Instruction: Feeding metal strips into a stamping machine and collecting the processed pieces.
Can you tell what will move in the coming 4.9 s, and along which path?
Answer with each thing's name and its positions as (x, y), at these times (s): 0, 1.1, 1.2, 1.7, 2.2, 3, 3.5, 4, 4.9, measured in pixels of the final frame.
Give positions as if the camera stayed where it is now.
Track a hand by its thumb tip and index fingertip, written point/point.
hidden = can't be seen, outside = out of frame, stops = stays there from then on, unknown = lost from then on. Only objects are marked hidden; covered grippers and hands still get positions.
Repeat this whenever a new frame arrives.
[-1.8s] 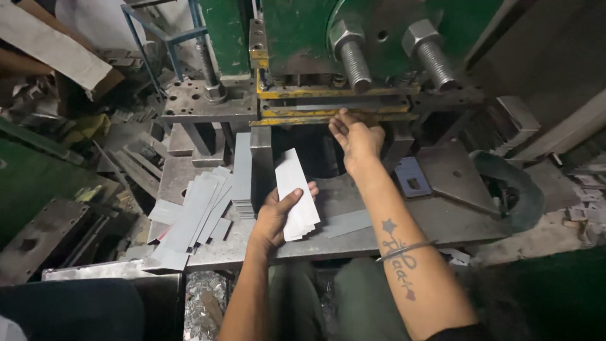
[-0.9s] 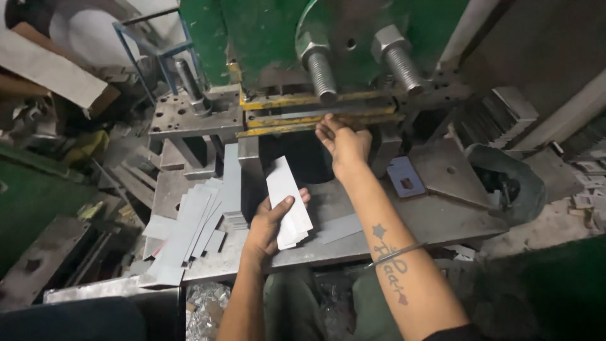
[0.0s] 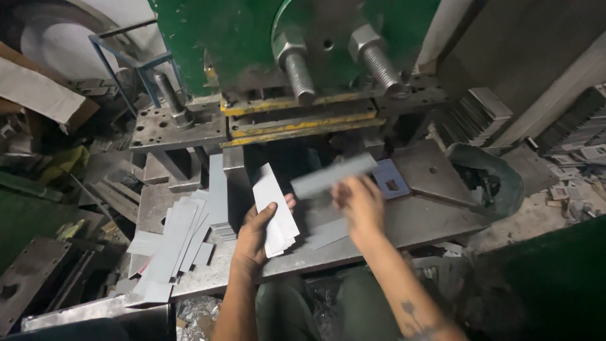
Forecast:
bunch of grey metal strips: (275, 210) (281, 211) (286, 206) (280, 222) (278, 221) (280, 219) stops
grey metal strip: (333, 175) (334, 233) (334, 233) (334, 233) (334, 233) (334, 233) (334, 233) hidden hidden
grey metal strip: hidden (278, 160) (281, 149) (280, 131) (283, 129) (287, 126) (289, 130) (332, 232) (310, 236)
left hand: (275, 207)/(276, 199) (278, 201)/(283, 194) (283, 197)/(288, 188) (277, 214)/(282, 204) (274, 212)/(280, 201) (276, 216)/(282, 202) (267, 207)/(282, 202) (253, 203)/(281, 202) (259, 203)/(279, 199)
right hand: (343, 181)/(346, 179) (318, 156)/(327, 157) (318, 144)/(326, 147) (303, 130)/(303, 129) (306, 123)/(308, 130) (308, 121)/(318, 129) (315, 123)/(315, 125) (359, 229)/(360, 232) (282, 217)/(288, 202)

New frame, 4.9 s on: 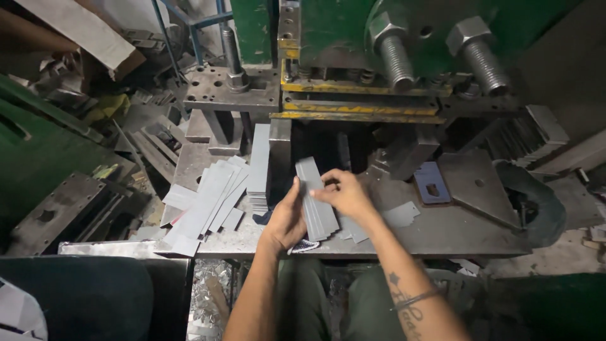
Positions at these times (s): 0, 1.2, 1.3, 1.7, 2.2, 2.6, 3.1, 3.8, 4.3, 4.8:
grey metal strip: hidden (358, 96) (357, 97) (357, 99) (359, 104) (370, 126) (383, 223) (373, 224) stops
grey metal strip: hidden hidden hidden hidden hidden hidden hidden (340, 169) (360, 103) (359, 100)
left hand: (296, 178)/(315, 178) (314, 195)/(320, 180) (313, 194)/(318, 180) (310, 189)/(319, 183) (310, 188)/(319, 182) (307, 188)/(316, 182) (304, 184)/(319, 182) (294, 176)/(318, 181) stops
right hand: (313, 197)/(321, 183) (366, 106)/(367, 114) (368, 106)/(376, 115) (371, 105)/(380, 115) (372, 110)/(380, 114) (377, 129)/(382, 131) (381, 209)/(384, 222) (354, 151)/(358, 148) (377, 114)/(389, 114) (367, 103)/(373, 111)

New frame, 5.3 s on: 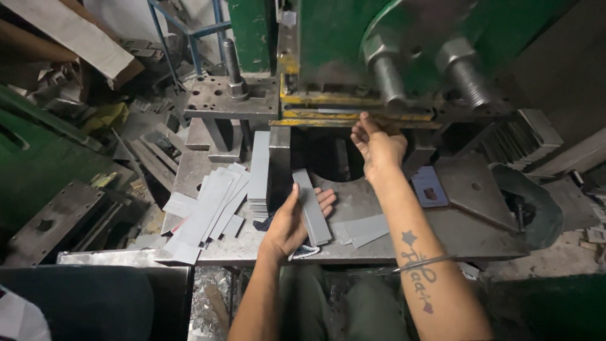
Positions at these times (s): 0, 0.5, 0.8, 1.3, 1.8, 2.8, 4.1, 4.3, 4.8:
grey metal strip: (358, 111) (356, 114) (368, 200) (371, 230) (371, 230) (371, 230) (371, 230) hidden hidden
grey metal strip: hidden hidden hidden hidden (328, 191) (355, 114) (374, 192) (375, 219) (363, 222)
right hand: (363, 112)/(371, 121) (364, 111)/(372, 113) (386, 200)/(386, 204) (308, 209)/(327, 182) (336, 181)/(339, 179) (365, 117)/(368, 121) (390, 192)/(388, 198) (385, 220)/(386, 225) (311, 207)/(325, 191)

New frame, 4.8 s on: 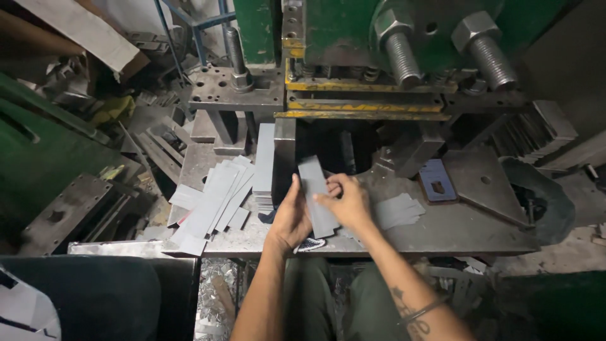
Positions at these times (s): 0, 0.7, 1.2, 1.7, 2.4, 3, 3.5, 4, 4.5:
grey metal strip: (323, 194) (366, 108) (361, 101) (364, 100) (370, 107) (374, 206) stops
grey metal strip: hidden hidden hidden hidden hidden hidden (320, 195) (371, 124) (367, 100)
left hand: (295, 172)/(322, 172) (291, 170)/(327, 178) (291, 171)/(326, 178) (291, 171)/(326, 178) (291, 172)/(325, 178) (311, 185)/(321, 177) (314, 188)/(313, 183) (313, 182)/(316, 177) (313, 183)/(316, 177)
right hand: (317, 199)/(331, 183) (372, 112)/(378, 113) (366, 106)/(374, 113) (366, 106)/(371, 112) (378, 114)/(379, 112) (371, 199)/(376, 204) (332, 202)/(328, 199) (375, 130)/(382, 135) (371, 105)/(372, 111)

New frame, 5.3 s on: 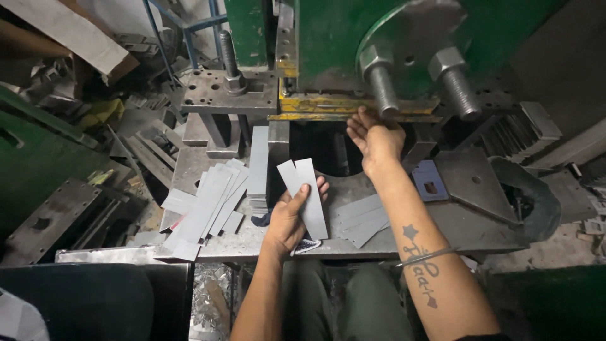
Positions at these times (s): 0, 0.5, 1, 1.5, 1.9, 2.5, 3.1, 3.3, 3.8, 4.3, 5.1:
grey metal strip: (358, 106) (368, 151) (361, 209) (361, 209) (361, 209) (361, 209) (361, 209) (361, 209) (361, 209) hidden hidden
grey metal strip: hidden hidden hidden (380, 132) (366, 105) (370, 105) (368, 104) (367, 108) (375, 151) (371, 206) (371, 206)
grey metal strip: hidden hidden hidden (302, 198) (302, 197) (303, 198) (303, 197) (303, 198) (301, 197) (304, 200) (356, 104)
left hand: (306, 186)/(309, 180) (301, 184)/(304, 178) (306, 188)/(308, 180) (293, 178)/(311, 175) (292, 177)/(311, 174) (293, 178)/(312, 174) (293, 177)/(313, 174) (293, 177)/(313, 174) (285, 175)/(311, 171) (286, 176)/(313, 172) (278, 173)/(312, 169)
right hand: (364, 111)/(364, 113) (373, 157)/(374, 160) (340, 206)/(344, 206) (364, 134)/(371, 140) (358, 112)/(354, 114) (365, 106)/(367, 116) (364, 106)/(368, 117) (365, 106)/(369, 114) (375, 153)/(372, 160) (337, 202)/(342, 202) (360, 110)/(359, 111)

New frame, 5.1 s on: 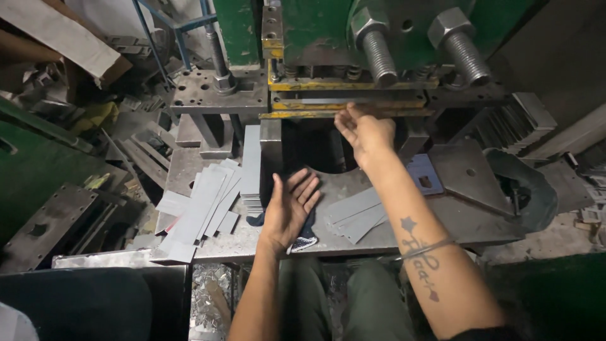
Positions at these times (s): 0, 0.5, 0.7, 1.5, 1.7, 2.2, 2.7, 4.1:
grey metal strip: (347, 101) (351, 101) (351, 100) (357, 140) (366, 199) (362, 194) stops
small stack of grey metal strips: (251, 159) (251, 159) (251, 159) (251, 159) (251, 159) (251, 159) (252, 148) (308, 193)
left hand: (271, 172)/(305, 168) (272, 174)/(305, 169) (272, 173)/(305, 168) (272, 173)/(303, 168) (282, 175)/(303, 169) (286, 174)/(298, 163) (277, 177)/(289, 168) (292, 182)/(310, 189)
right hand: (352, 107)/(351, 108) (359, 101)/(364, 113) (359, 100)/(365, 112) (365, 143)/(367, 145) (375, 203)/(378, 204) (242, 186)/(272, 170) (239, 164)/(257, 155) (308, 220)/(325, 212)

